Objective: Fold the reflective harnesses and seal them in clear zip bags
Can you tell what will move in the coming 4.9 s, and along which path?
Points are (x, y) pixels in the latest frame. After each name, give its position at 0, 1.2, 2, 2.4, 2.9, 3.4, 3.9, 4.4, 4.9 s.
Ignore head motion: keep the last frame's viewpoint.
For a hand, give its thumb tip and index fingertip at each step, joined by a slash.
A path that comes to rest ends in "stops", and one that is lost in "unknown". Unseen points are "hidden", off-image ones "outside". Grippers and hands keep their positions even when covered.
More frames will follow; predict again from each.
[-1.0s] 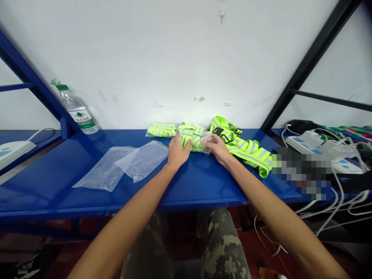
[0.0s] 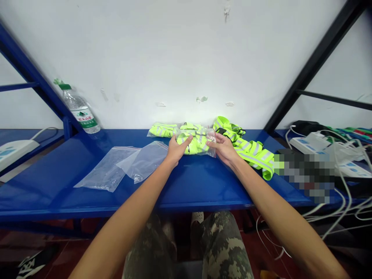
zip bag with folded neon harness: (195, 144) (195, 151) stops
left hand: (192, 136)/(185, 133) (207, 130)/(204, 119) (205, 130)/(202, 116) (209, 131)/(207, 116) (207, 132)/(207, 118) (207, 132)/(208, 118) (207, 134)/(210, 121) stops
right hand: (205, 143)/(207, 135) (203, 144)/(205, 142) (207, 140)/(210, 138) (209, 136)/(211, 138) (208, 136)/(209, 140) (208, 136)/(209, 139) (208, 135)/(209, 137) (209, 136)/(212, 132) (209, 138)/(214, 133)

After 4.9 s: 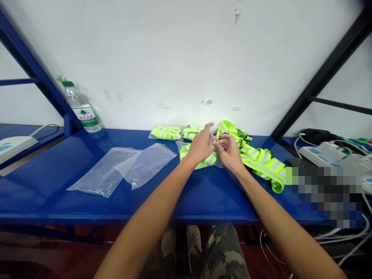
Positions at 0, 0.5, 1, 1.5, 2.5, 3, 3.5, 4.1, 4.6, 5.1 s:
left hand: (211, 140)/(214, 125) (213, 143)/(212, 125) (213, 142)/(208, 122) (211, 143)/(205, 122) (209, 143)/(202, 122) (206, 140)/(199, 121) (203, 140)/(199, 121) (203, 141)/(200, 123) (203, 140)/(201, 123) (206, 142)/(204, 127)
right hand: (214, 142)/(220, 137) (214, 144)/(220, 139) (213, 146)/(219, 141) (213, 149)/(218, 146) (213, 149)/(217, 145) (213, 152)/(219, 153) (211, 152)/(215, 159) (213, 152)/(213, 153) (210, 154)/(212, 150) (210, 155)/(213, 151)

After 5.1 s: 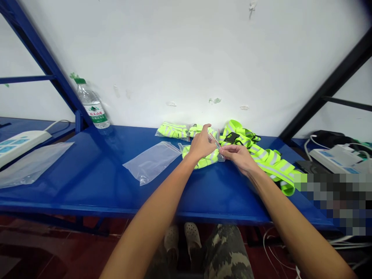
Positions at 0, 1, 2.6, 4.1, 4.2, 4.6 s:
left hand: (212, 141)/(211, 126) (217, 148)/(218, 132) (210, 142)/(199, 120) unknown
right hand: (218, 154)/(220, 150) (218, 151)/(219, 147) (211, 144)/(212, 139) (216, 147)/(223, 157) (217, 147)/(223, 157) (216, 147)/(218, 152)

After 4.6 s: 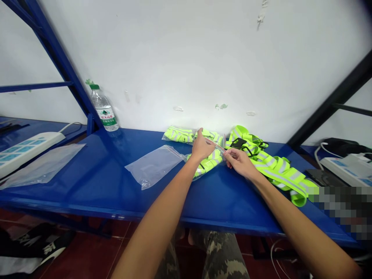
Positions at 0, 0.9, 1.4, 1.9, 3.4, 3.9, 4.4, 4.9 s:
zip bag with folded neon harness: (208, 161) (211, 163) (212, 162) (212, 160) (207, 132) (209, 134) (208, 131) (202, 131)
left hand: (214, 145)/(201, 129) (221, 148)/(220, 138) (220, 140)/(220, 135) (215, 134)/(215, 130) (208, 147)/(205, 133) (210, 148)/(210, 134) (208, 132)/(206, 124) (201, 128)/(201, 123)
right hand: (222, 153)/(224, 157) (221, 152)/(224, 156) (223, 150)/(228, 158) (224, 150)/(226, 159) (211, 145)/(212, 132) (241, 148)/(244, 141) (228, 153)/(230, 146) (227, 155)/(228, 148)

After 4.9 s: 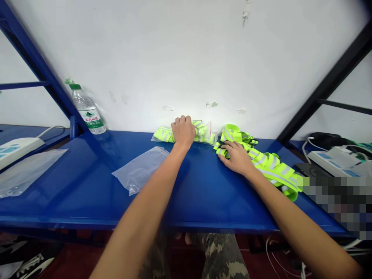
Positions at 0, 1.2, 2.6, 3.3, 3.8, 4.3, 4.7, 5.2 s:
zip bag with folded neon harness: (192, 131) (172, 129) (169, 135) stops
neon reflective harness with black buckles: (235, 141) (234, 143) (210, 152) (223, 148) (232, 145) (200, 142) (194, 150) (196, 144)
left hand: (192, 128)/(192, 123) (184, 143)/(174, 123) (202, 134)/(205, 139) (226, 150)/(213, 135) (243, 150)/(221, 120) (190, 107)/(188, 103) (203, 105)/(202, 98) (191, 96)/(184, 96)
right hand: (220, 155)/(221, 148) (225, 150)/(227, 144) (221, 155)/(214, 144) (239, 98)/(244, 91) (273, 61)/(272, 56) (245, 119)/(249, 115) (233, 139)/(241, 129) (220, 140)/(219, 140)

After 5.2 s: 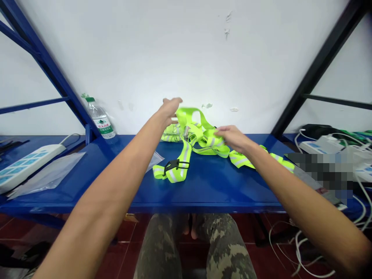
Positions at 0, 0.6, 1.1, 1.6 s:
neon reflective harness with black buckles: (193, 139) (205, 134) (196, 123) (201, 132)
left hand: (186, 101)/(181, 100) (193, 111)/(196, 113) (195, 73)/(195, 72) (176, 92)/(171, 90)
right hand: (213, 135)/(213, 136) (242, 106)/(243, 105) (204, 131)/(204, 122) (209, 107)/(214, 113)

